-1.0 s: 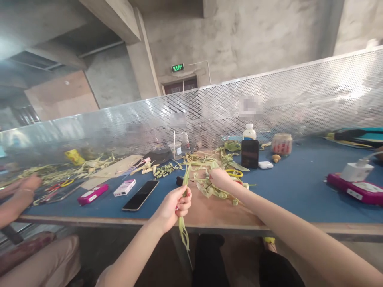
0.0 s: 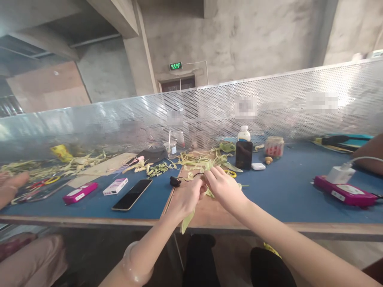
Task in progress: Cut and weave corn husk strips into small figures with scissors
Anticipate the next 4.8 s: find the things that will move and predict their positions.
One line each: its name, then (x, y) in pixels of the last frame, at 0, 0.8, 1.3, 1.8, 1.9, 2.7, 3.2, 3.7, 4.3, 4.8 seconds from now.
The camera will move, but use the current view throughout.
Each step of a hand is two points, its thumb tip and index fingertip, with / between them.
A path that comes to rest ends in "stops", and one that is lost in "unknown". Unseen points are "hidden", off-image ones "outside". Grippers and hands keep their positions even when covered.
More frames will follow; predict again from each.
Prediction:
bundle of pale green corn husk strips: (191, 212) (202, 191) (192, 191) (188, 203) (188, 202) (187, 204) (188, 205) (191, 205) stops
short dark string: (199, 175) (208, 185) (212, 205) (210, 206) (209, 206) (210, 211) (211, 214) (212, 208) stops
left hand: (205, 179)/(204, 187) (204, 186)/(207, 196) (210, 208)/(212, 210) (210, 209)/(210, 211) (210, 210)/(210, 213) (207, 211)/(212, 211) (207, 215)/(212, 218) (206, 209)/(207, 204) (209, 209)/(209, 205) (209, 207)/(207, 198)
right hand: (209, 179)/(208, 184) (215, 186)/(212, 188) (215, 197)/(210, 194) (216, 205)/(208, 204) (215, 207)/(207, 205) (217, 210)/(210, 210) (216, 209)/(210, 207) (219, 209)/(208, 198) (220, 208)/(209, 195) (218, 202)/(207, 198)

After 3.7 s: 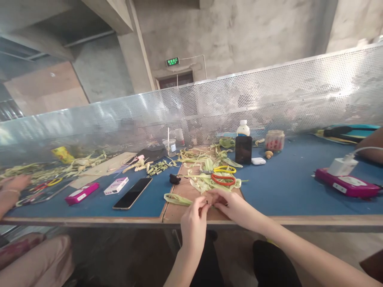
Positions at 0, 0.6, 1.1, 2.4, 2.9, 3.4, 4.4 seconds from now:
left hand: (206, 206)/(206, 201) (208, 206)/(209, 201) (209, 204)/(206, 195) (207, 201)/(207, 199) (207, 202)/(210, 198) (209, 202)/(203, 193) (207, 202)/(207, 193)
right hand: (218, 205)/(208, 195) (219, 204)/(209, 192) (217, 199)/(206, 195) (219, 201)/(203, 194) (218, 199)/(201, 192) (216, 201)/(199, 193) (210, 203)/(207, 202)

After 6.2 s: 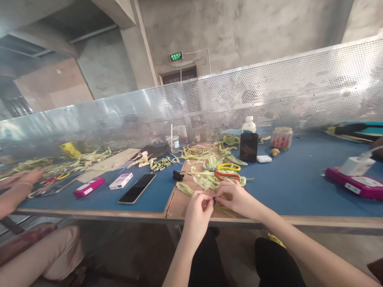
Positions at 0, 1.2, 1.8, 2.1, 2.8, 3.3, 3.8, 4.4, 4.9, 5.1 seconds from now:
short dark string: (214, 201) (213, 202) (215, 203) (215, 203) (208, 202) (205, 201) (205, 201) (210, 206) stops
left hand: (211, 201)/(214, 203) (211, 204)/(213, 197) (211, 208)/(217, 205) (210, 207)/(213, 205) (204, 208)/(205, 207) (203, 206)/(205, 208) (201, 207)/(204, 208) (204, 215)/(206, 212) (203, 212)/(204, 208) (203, 210)/(203, 207)
right hand: (217, 198)/(219, 202) (215, 199)/(217, 203) (216, 200)/(216, 205) (216, 200)/(216, 205) (221, 202)/(213, 203) (226, 200)/(223, 207) (225, 200)/(222, 204) (222, 209)/(213, 206) (221, 218)/(214, 214) (222, 222)/(213, 213)

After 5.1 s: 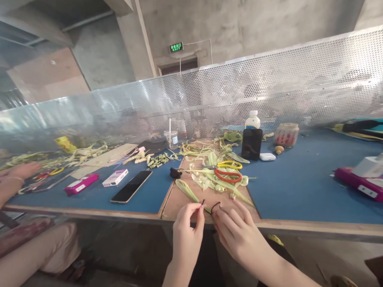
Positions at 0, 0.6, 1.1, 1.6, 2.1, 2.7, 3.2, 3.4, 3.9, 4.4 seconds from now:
short dark string: (212, 209) (208, 203) (204, 203) (204, 202) (201, 204) (207, 208) (208, 213) (210, 212) (207, 210) (205, 209)
left hand: (201, 212)/(201, 210) (200, 204)/(200, 204) (201, 207)/(202, 208) (201, 206)/(200, 208) (199, 207)/(200, 210) (205, 205)/(206, 208) (207, 212)/(211, 217) (210, 211)/(212, 213) (206, 208)/(207, 210) (204, 204)/(206, 205)
right hand: (222, 226)/(213, 216) (220, 225)/(213, 218) (212, 203)/(208, 206) (212, 210)/(208, 210) (218, 208)/(209, 210) (217, 209)/(206, 207) (213, 214)/(204, 210) (212, 211)/(204, 208) (214, 213)/(210, 215) (213, 211)/(208, 212)

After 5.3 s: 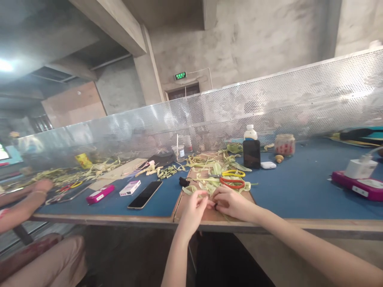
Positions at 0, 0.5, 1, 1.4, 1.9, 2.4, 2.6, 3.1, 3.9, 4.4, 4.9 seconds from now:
bundle of pale green corn husk strips: (209, 202) (210, 189) (211, 189) (211, 190) (210, 189) (212, 190) (212, 190) (212, 189) (214, 190) stops
short dark string: (213, 203) (211, 187) (211, 190) (211, 192) (212, 192) (213, 192) (214, 192) (213, 190) (214, 189) stops
left hand: (208, 197)/(209, 194) (210, 183)/(210, 184) (212, 189)/(213, 189) (213, 189)/(213, 190) (212, 187)/(212, 189) (212, 187)/(211, 189) (215, 193)/(212, 188) (212, 193)/(212, 187) (211, 193)/(213, 188) (212, 190)/(213, 191) (210, 189)/(211, 187)
right hand: (217, 206)/(214, 206) (212, 187)/(213, 190) (212, 190)/(214, 192) (212, 191)/(215, 191) (214, 191)/(215, 192) (217, 190)/(216, 194) (217, 190)/(217, 194) (216, 190)/(216, 194) (219, 187)/(219, 193) (219, 188)/(215, 189) (225, 189)/(219, 191)

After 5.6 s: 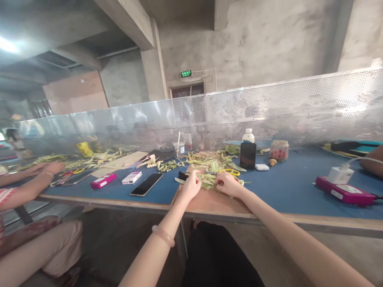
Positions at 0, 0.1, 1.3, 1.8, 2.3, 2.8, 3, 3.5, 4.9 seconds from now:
bundle of pale green corn husk strips: (208, 184) (207, 183) (208, 183) (208, 183) (211, 184) (213, 186) (212, 186) (221, 186) (234, 195)
short dark string: (209, 183) (208, 181) (209, 179) (209, 175) (211, 177) (213, 181) (212, 178) (212, 176) hidden
left hand: (197, 182)/(200, 173) (196, 182)/(199, 173) (200, 179)/(203, 177) (204, 177)/(206, 175) (206, 177)/(209, 176) (209, 183)/(210, 180) (209, 182)/(210, 179) (207, 179)/(207, 175) (217, 174)/(216, 176)
right hand: (220, 185)/(218, 187) (220, 185)/(218, 187) (219, 181)/(214, 184) (216, 179)/(213, 182) (216, 180)/(214, 182) (216, 182)/(214, 184) (216, 179)/(215, 182) (216, 173)/(216, 177) (217, 177)/(216, 182)

